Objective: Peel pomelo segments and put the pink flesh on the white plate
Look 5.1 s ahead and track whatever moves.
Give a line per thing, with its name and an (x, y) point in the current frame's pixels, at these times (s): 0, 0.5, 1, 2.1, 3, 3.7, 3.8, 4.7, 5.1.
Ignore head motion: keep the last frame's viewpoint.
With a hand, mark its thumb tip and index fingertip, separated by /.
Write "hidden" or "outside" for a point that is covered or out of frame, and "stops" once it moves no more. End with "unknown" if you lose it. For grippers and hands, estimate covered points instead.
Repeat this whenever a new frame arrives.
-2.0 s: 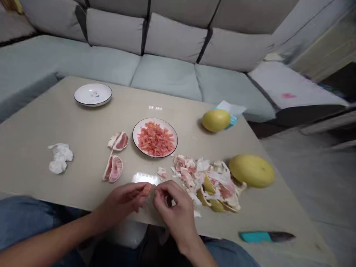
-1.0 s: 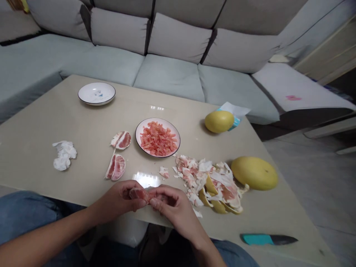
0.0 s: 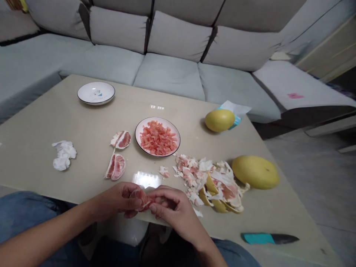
small pink pomelo segment: (141, 200) (141, 206) (140, 202) (135, 194) (135, 194) (134, 185) (134, 185) (136, 186) (139, 189)
left hand: (144, 201)/(141, 207) (143, 205)/(139, 210) (146, 204)/(141, 207) (145, 195)/(138, 197) (145, 199)/(138, 199) (141, 186)/(140, 187) (141, 185)/(140, 187) (143, 191)/(140, 186) (145, 194)/(140, 188)
right hand: (147, 204)/(145, 199) (150, 209)/(145, 205) (152, 210)/(147, 205) (147, 205)/(143, 196) (152, 205)/(146, 205) (157, 188)/(156, 186) (158, 185)/(157, 183) (150, 194)/(149, 191) (153, 195)/(147, 195)

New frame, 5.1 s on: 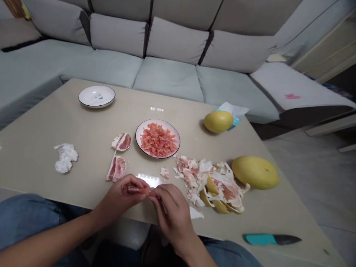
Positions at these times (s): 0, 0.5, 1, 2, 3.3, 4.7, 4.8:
small pink pomelo segment: (140, 191) (139, 192) (136, 183) (141, 195) (145, 195) (138, 185) (139, 189)
left hand: (147, 195)/(142, 189) (143, 189)/(139, 190) (136, 179)/(139, 180) (147, 196)/(146, 195) (144, 190)/(147, 195) (143, 190)/(143, 187) (144, 194)/(144, 191)
right hand: (154, 196)/(149, 196) (152, 200)/(145, 195) (157, 189)/(156, 193) (151, 201)/(149, 194) (154, 194)/(152, 190) (169, 165)/(163, 159) (159, 183)/(155, 176)

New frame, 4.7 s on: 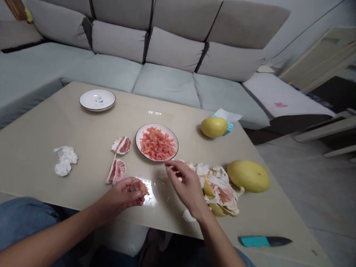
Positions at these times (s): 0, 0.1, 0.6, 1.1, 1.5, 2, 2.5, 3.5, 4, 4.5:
small pink pomelo segment: (139, 188) (140, 192) (143, 196) (145, 199) (146, 201) (141, 186) (147, 188) (146, 194) (144, 195) (145, 197)
left hand: (144, 193)/(144, 190) (145, 197)/(145, 194) (148, 204)/(144, 194) (146, 203)/(151, 199) (150, 205)/(153, 199) (139, 193)/(144, 187) (140, 197)/(147, 194) (149, 202)/(143, 191) (148, 202)/(145, 191) (148, 204)/(146, 202)
right hand: (169, 169)/(163, 163) (160, 186)/(155, 180) (150, 201)/(149, 192) (156, 205)/(151, 202) (158, 204)/(152, 203) (148, 200)/(147, 202) (150, 200)/(146, 199) (146, 204)/(150, 209) (149, 203)/(148, 206) (156, 205)/(151, 208)

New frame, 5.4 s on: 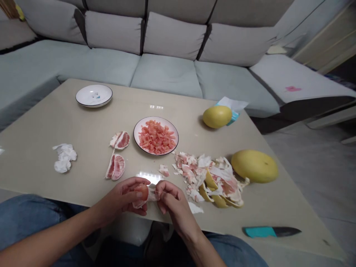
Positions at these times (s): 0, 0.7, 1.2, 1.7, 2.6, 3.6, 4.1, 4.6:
small pink pomelo segment: (141, 194) (141, 194) (142, 196) (143, 196) (140, 205) (137, 197) (134, 194) (134, 193)
left hand: (146, 192)/(151, 185) (149, 203)/(152, 184) (145, 194)/(147, 195) (145, 192)/(145, 199) (147, 199)/(146, 204) (149, 197)/(145, 202) (148, 197)/(145, 196) (147, 195)/(144, 195)
right hand: (158, 192)/(159, 196) (145, 194)/(147, 203) (149, 194)/(150, 211) (151, 192)/(155, 209) (148, 198)/(159, 214) (149, 199)/(147, 192) (150, 197)/(147, 204) (172, 185)/(162, 181)

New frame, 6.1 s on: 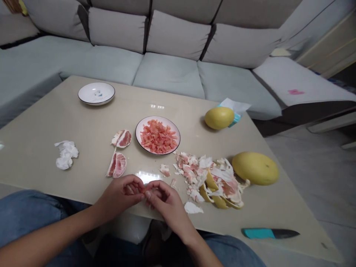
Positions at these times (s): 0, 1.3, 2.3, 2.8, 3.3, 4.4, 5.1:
small pink pomelo segment: (142, 191) (138, 190) (148, 132) (147, 120) (130, 164) (147, 191) (147, 193)
left hand: (146, 194)/(144, 191) (145, 185)/(145, 187) (157, 132)/(155, 132) (152, 111)/(153, 114) (133, 165)/(134, 158) (152, 195)/(149, 186) (152, 196)/(151, 189)
right hand: (146, 191)/(145, 191) (150, 189)/(150, 192) (170, 140)/(166, 135) (177, 127)/(173, 118) (169, 174)/(162, 172) (159, 185)/(153, 184) (159, 192)/(154, 193)

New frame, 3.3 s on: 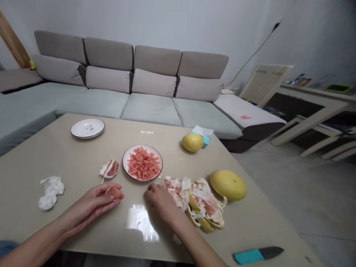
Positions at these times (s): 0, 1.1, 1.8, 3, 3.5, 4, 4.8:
small pink pomelo segment: (115, 193) (131, 218) (131, 222) (131, 225) (131, 226) (131, 226) (128, 219)
left hand: (118, 193)/(119, 187) (135, 222)/(133, 214) (135, 224)/(135, 217) (134, 226)/(134, 220) (135, 224)/(135, 218) (136, 227)/(135, 222) (130, 219)/(130, 214)
right hand: (154, 200)/(147, 199) (141, 211)/(136, 211) (142, 219)/(138, 221) (141, 222)/(138, 226) (143, 223)/(140, 228) (141, 227)/(138, 229) (166, 204)/(161, 202)

